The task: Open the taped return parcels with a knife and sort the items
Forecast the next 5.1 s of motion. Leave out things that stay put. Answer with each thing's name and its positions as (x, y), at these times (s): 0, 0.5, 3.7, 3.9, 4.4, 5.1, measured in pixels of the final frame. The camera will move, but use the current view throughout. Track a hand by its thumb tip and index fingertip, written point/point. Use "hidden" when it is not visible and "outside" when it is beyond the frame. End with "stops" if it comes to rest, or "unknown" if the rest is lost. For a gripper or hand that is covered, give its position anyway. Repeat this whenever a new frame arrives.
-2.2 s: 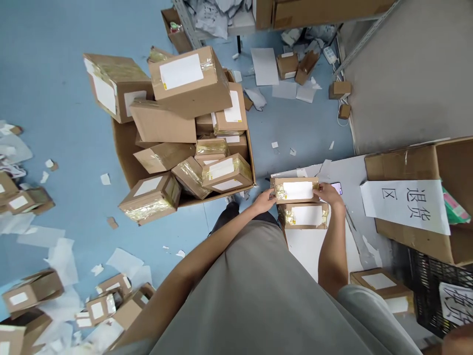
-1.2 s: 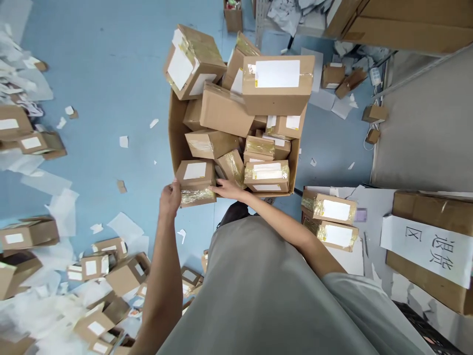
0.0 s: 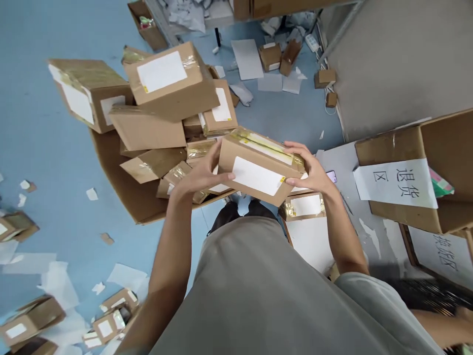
taped cardboard parcel with several white labels: (261, 168) (301, 181) (319, 210) (319, 209) (351, 200) (350, 197)
yellow-taped cardboard parcel with white label: (302, 183) (302, 183) (302, 183) (318, 227) (357, 225) (372, 236)
yellow-taped cardboard parcel with white label: (305, 206) (305, 206) (359, 267) (352, 262) (379, 253) (380, 253)
right hand: (283, 182)/(280, 152) (327, 175)/(332, 159) (356, 264)/(353, 260) (348, 267)/(342, 265) (371, 256)/(363, 254) (371, 293)/(362, 287)

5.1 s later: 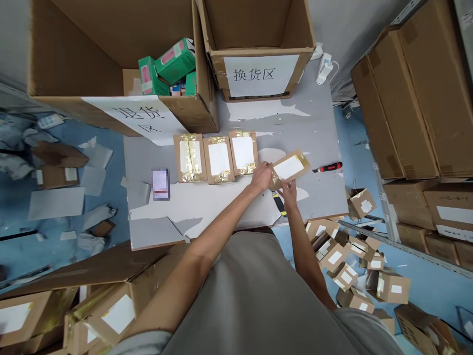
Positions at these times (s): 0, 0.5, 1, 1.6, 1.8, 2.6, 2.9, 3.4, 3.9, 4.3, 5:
taped cardboard parcel with several white labels: (190, 158) (190, 158) (190, 158) (190, 158) (190, 158) (194, 159) (198, 153) (197, 151) (200, 196) (227, 208) (226, 204)
narrow cardboard parcel with white label: (289, 168) (269, 149) (268, 148) (268, 148) (268, 148) (269, 150) (274, 144) stops
open cardboard box with 换货区 sign: (256, 44) (256, 44) (255, 29) (261, 37) (259, 58) (263, 73) stops
left hand: (276, 176)/(276, 168) (256, 168)/(259, 161) (235, 76)/(229, 56) (234, 93)/(231, 70) (235, 104)/(237, 90) (211, 190)/(187, 169) (218, 171)/(202, 163) (209, 172)/(191, 164) (189, 229)/(177, 206) (206, 236)/(195, 210) (198, 224)/(201, 221)
right hand: (281, 177)/(288, 171) (274, 161)/(281, 150) (249, 69)/(256, 50) (254, 81)/(257, 80) (255, 92)/(257, 95) (248, 186)/(255, 161) (247, 171)/(255, 152) (238, 189)/(236, 176) (232, 204)/(232, 185) (240, 225)/(244, 207) (237, 218)/(239, 215)

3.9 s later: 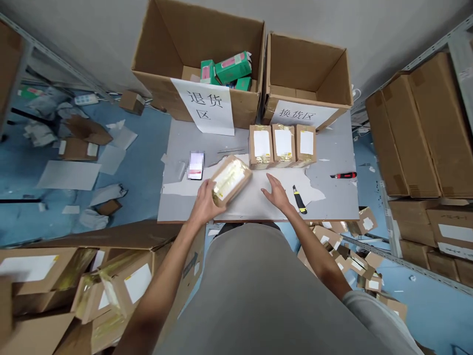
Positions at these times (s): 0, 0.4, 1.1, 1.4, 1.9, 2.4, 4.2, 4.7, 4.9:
taped cardboard parcel with several white labels: (231, 180) (249, 197) (248, 194) (248, 196) (252, 197) (250, 199) (270, 198) (247, 197) (235, 198)
left hand: (225, 204)/(219, 181) (233, 216)/(229, 190) (228, 204)/(228, 203) (223, 208)/(227, 204) (229, 202)/(230, 199) (226, 203)/(227, 199) (265, 220)/(269, 211) (228, 201)/(225, 197) (219, 200)/(216, 197)
right hand: (263, 189)/(264, 173) (263, 212)/(267, 198) (263, 204)/(263, 203) (264, 208)/(263, 206) (272, 201)/(273, 200) (273, 201)/(270, 200) unknown

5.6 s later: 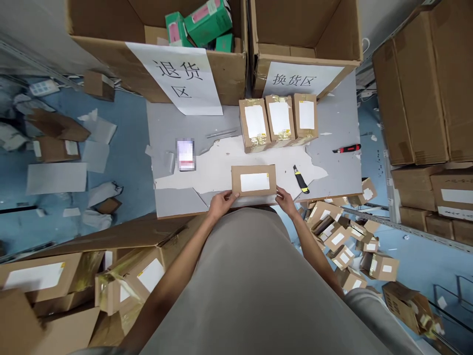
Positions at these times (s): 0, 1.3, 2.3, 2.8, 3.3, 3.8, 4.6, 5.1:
black and yellow utility knife: (301, 180) (301, 180) (301, 180) (291, 175) (271, 171) (240, 188) (236, 191) (269, 185)
left hand: (238, 195)/(234, 193) (239, 158)/(232, 149) (263, 141)/(253, 135) (230, 183)/(219, 176) (230, 187)/(226, 177) (232, 193)/(232, 184) stops
right hand: (274, 194)/(270, 183) (295, 156)/(306, 152) (304, 153)/(311, 147) (291, 181)/(291, 174) (270, 174)/(269, 171) (243, 191)/(242, 184) (245, 191)/(239, 186) (274, 185)/(270, 182)

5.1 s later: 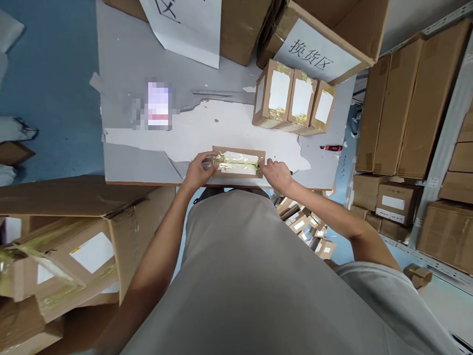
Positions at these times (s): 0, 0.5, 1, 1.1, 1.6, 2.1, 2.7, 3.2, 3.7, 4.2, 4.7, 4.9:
taped cardboard parcel with several white labels: (239, 163) (238, 161) (237, 162) (236, 161) (239, 158) (265, 158) stops
black and yellow utility knife: (261, 167) (271, 164) (276, 165) (279, 165) (276, 162) (291, 151) (266, 168) (259, 163) (254, 169) (258, 161) (253, 164) (264, 170)
left hand: (218, 165)/(217, 155) (223, 158)/(215, 154) (223, 157)/(212, 155) (221, 157)/(210, 154) (214, 155)/(206, 152) (245, 148)/(243, 145) (255, 145)/(253, 142) (255, 146)/(255, 144) (254, 146)/(253, 145) (260, 146)/(253, 144) stops
right hand: (267, 168)/(261, 165) (281, 167)/(271, 165) (276, 168)/(270, 164) (275, 166)/(271, 164) (267, 159)/(268, 164) (283, 153)/(285, 160) (266, 173)/(265, 160) (261, 170)/(260, 156) (260, 178)/(256, 165) (263, 169)/(258, 155) (259, 174)/(252, 164) (269, 176)/(266, 165)

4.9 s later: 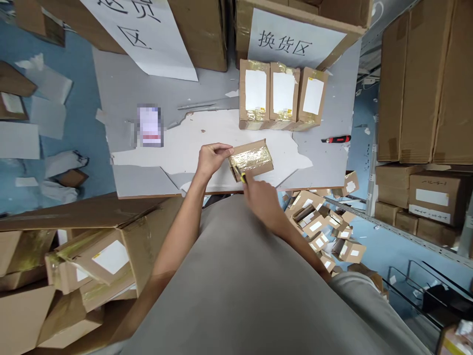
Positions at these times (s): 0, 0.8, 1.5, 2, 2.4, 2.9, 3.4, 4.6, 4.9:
taped cardboard parcel with several white labels: (251, 160) (247, 165) (248, 167) (249, 167) (250, 168) (244, 170) (227, 170) (242, 171) (242, 170)
black and yellow utility knife: (242, 177) (271, 171) (271, 172) (271, 170) (271, 171) (279, 179) (260, 170) (230, 177) (225, 175)
left hand: (236, 150)/(231, 148) (246, 157)/(232, 147) (246, 160)/(231, 152) (247, 159)/(232, 153) (248, 159)/(234, 154) (241, 161)/(229, 154) (200, 163)/(193, 165) (225, 180)/(224, 167) (224, 178)/(223, 167)
right hand: (248, 182)/(248, 170) (272, 176)/(271, 168) (272, 177)/(273, 169) (273, 178)/(272, 174) (276, 181)/(273, 177) (279, 181)/(277, 179) (260, 165)/(262, 173) (241, 177)/(230, 169) (236, 176)/(231, 171)

